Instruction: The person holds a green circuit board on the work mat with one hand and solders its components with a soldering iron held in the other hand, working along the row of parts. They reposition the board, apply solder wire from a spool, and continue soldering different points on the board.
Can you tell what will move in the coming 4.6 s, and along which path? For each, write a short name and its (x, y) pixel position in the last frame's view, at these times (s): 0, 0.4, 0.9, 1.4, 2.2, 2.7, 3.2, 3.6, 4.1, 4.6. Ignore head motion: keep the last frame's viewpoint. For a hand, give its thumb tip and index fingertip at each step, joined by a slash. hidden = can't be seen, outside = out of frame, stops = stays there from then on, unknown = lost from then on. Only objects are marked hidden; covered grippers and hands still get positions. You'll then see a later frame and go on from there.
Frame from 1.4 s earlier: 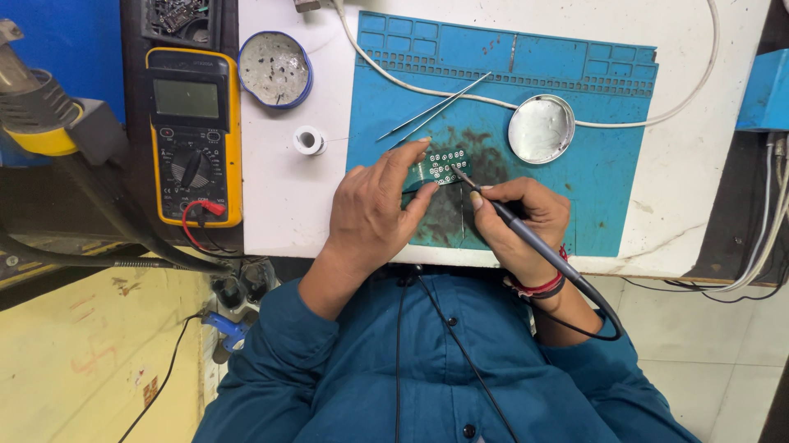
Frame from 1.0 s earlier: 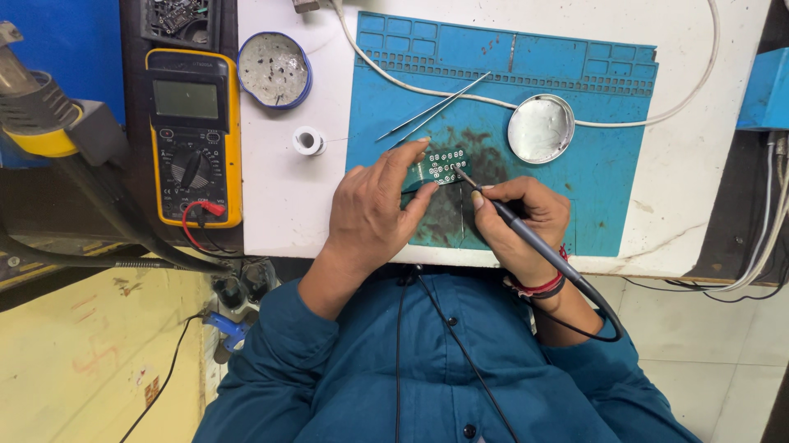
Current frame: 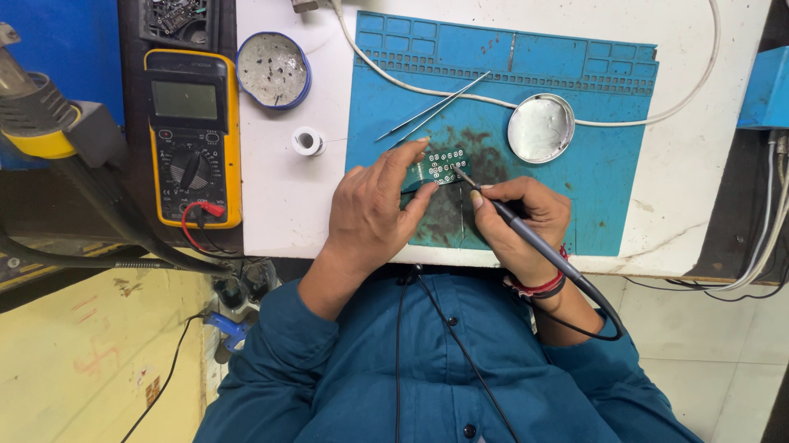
soldering iron: (529, 235) (528, 237) (526, 237) (525, 236) (517, 243) stops
right hand: (478, 195)/(486, 192) (477, 198)/(485, 195) (474, 199)/(481, 194) (473, 198)/(480, 194) (466, 202)/(479, 197) stops

